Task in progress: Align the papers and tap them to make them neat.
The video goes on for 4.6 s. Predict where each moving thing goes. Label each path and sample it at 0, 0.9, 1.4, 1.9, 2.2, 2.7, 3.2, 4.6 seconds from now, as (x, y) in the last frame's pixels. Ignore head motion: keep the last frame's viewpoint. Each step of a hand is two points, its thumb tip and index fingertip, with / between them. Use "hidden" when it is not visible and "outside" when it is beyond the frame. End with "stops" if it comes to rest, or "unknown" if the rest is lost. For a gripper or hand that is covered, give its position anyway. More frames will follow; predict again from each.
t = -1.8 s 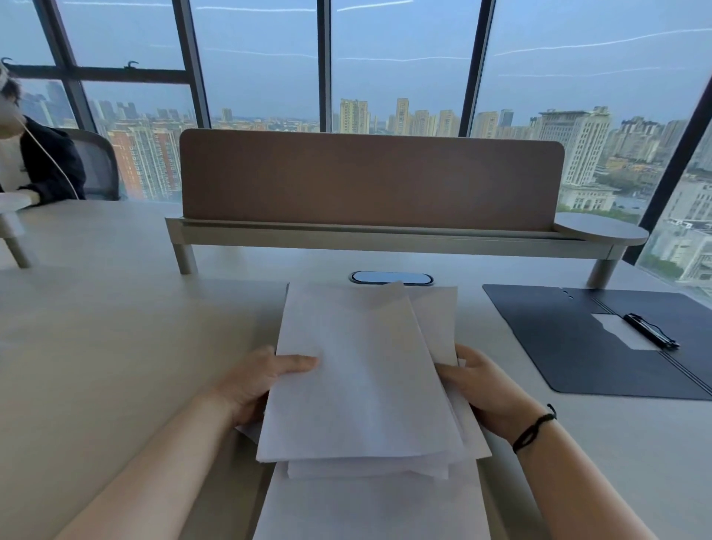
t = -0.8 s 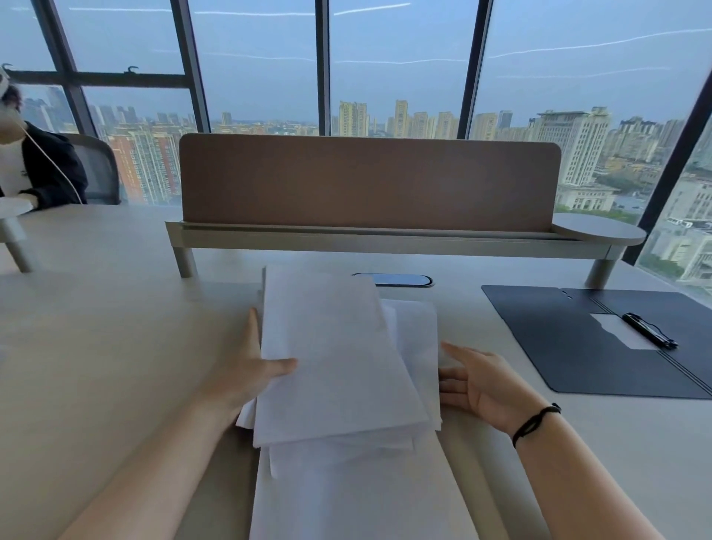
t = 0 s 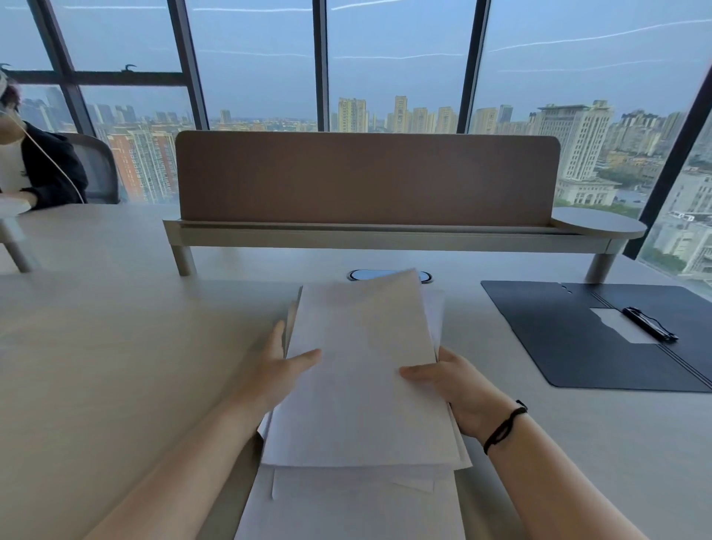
stack of white papers: (362, 395) (380, 401) (379, 305) (386, 217) (378, 306) (384, 308) (378, 315) (378, 289)
left hand: (320, 349)/(302, 324) (276, 361)/(301, 339) (282, 289)/(284, 292) (306, 190)/(312, 178) (324, 266)/(316, 253) (314, 239)/(340, 264) (336, 167)/(331, 179) (337, 319)/(339, 310)
right hand: (403, 377)/(392, 359) (433, 345)/(418, 332) (460, 269)/(457, 286) (454, 210)/(446, 204) (445, 268)/(453, 261) (444, 286)/(426, 298) (443, 206)/(455, 206) (431, 316)/(419, 319)

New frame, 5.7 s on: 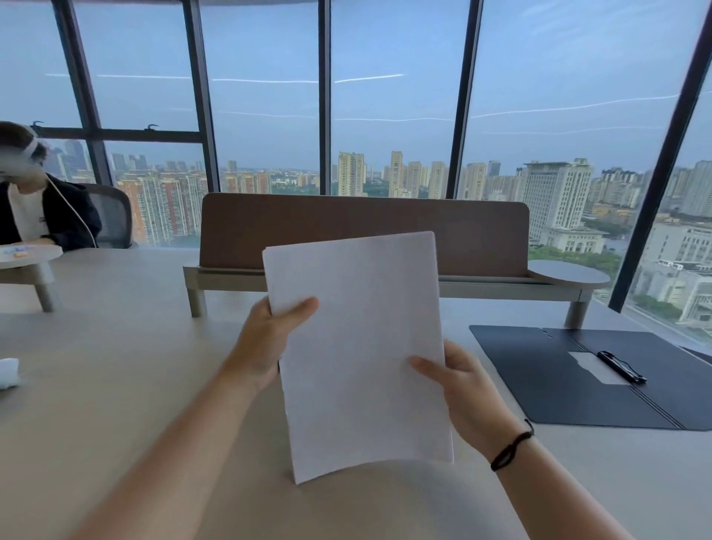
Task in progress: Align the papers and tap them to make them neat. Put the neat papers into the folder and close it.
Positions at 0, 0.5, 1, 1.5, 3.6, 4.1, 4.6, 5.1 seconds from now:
stack of white papers: (362, 354) (371, 357) (372, 358) (371, 355) (544, 347) (522, 360) (424, 381) (352, 364)
black clip folder: (612, 375) (612, 375) (612, 375) (612, 375) hidden hidden (334, 387) (277, 443)
left hand: (315, 301)/(321, 293) (316, 267)/(325, 253) (321, 263)/(329, 253) (331, 328)/(338, 327) unknown
right hand: (413, 363)/(402, 348) (435, 284)/(435, 233) (434, 264)/(434, 264) (419, 320)/(404, 319) (596, 387)/(581, 398) (574, 399)/(560, 404) (469, 414)/(465, 438) (391, 392)/(391, 409)

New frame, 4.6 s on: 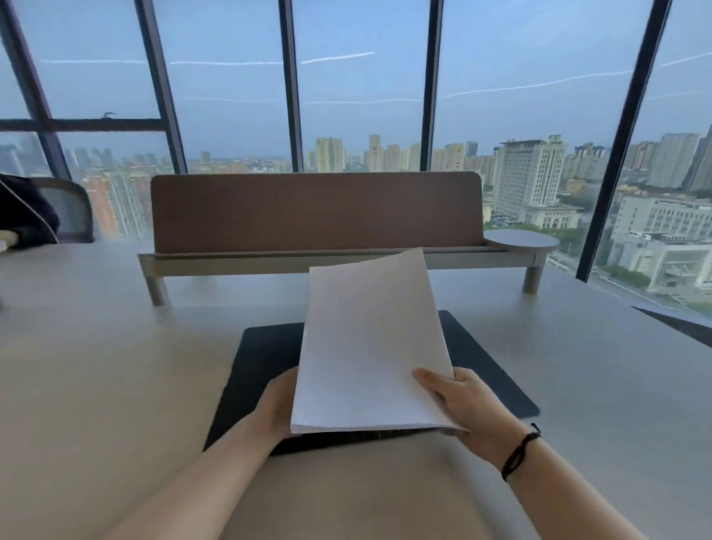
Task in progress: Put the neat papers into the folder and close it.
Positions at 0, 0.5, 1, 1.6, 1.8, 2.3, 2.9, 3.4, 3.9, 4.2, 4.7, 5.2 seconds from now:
stack of white papers: (373, 345) (302, 335) (314, 342) (333, 361) (349, 365) (363, 378) (346, 371) (340, 378) (336, 386) stops
black clip folder: (284, 356) (225, 414) (238, 411) (238, 411) (238, 411) (238, 411) (252, 403) (251, 404) stops
left hand: (309, 380)/(314, 375) (225, 389)/(230, 398) (275, 332)/(293, 339) (293, 354)/(306, 355) (283, 345)/(294, 358) (294, 361)/(266, 373) (266, 359)/(262, 372) (267, 357)/(262, 376) (284, 366)/(263, 373) (279, 360)/(261, 373) stops
right hand: (414, 372)/(412, 395) (342, 358)/(345, 375) (343, 359)/(348, 377) (373, 352)/(361, 361) (386, 357)/(377, 367) (399, 365)/(390, 373) (382, 358)/(374, 366) (377, 359)/(369, 368) (370, 352)/(370, 365) (395, 365)/(390, 378) (396, 363)/(395, 372) (397, 362)/(396, 373)

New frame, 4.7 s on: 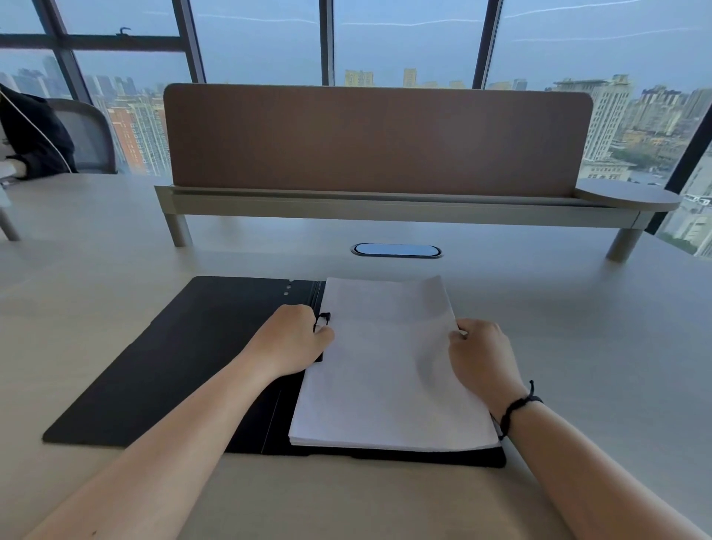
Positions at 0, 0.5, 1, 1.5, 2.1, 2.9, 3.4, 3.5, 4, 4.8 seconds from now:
black clip folder: (286, 382) (287, 382) (287, 395) (293, 388) (293, 357) (409, 368) (386, 365) (384, 366) (404, 356) (633, 332)
left hand: (322, 327)/(303, 338) (321, 326)/(300, 338) (325, 326)/(307, 343) (304, 356)/(292, 328) (201, 371)/(149, 363) (446, 345)/(415, 314) (354, 375)/(346, 364) (357, 365)/(347, 351) (389, 350)/(356, 312) (614, 337)/(585, 310)
right hand: (463, 340)/(464, 352) (464, 338)/(461, 350) (443, 339)/(461, 332) (399, 387)/(411, 370) (388, 419)/(414, 386) (407, 418)/(414, 376) (463, 368)/(454, 371) (392, 404)/(400, 381) (390, 390)/(409, 370) (629, 337)/(659, 349)

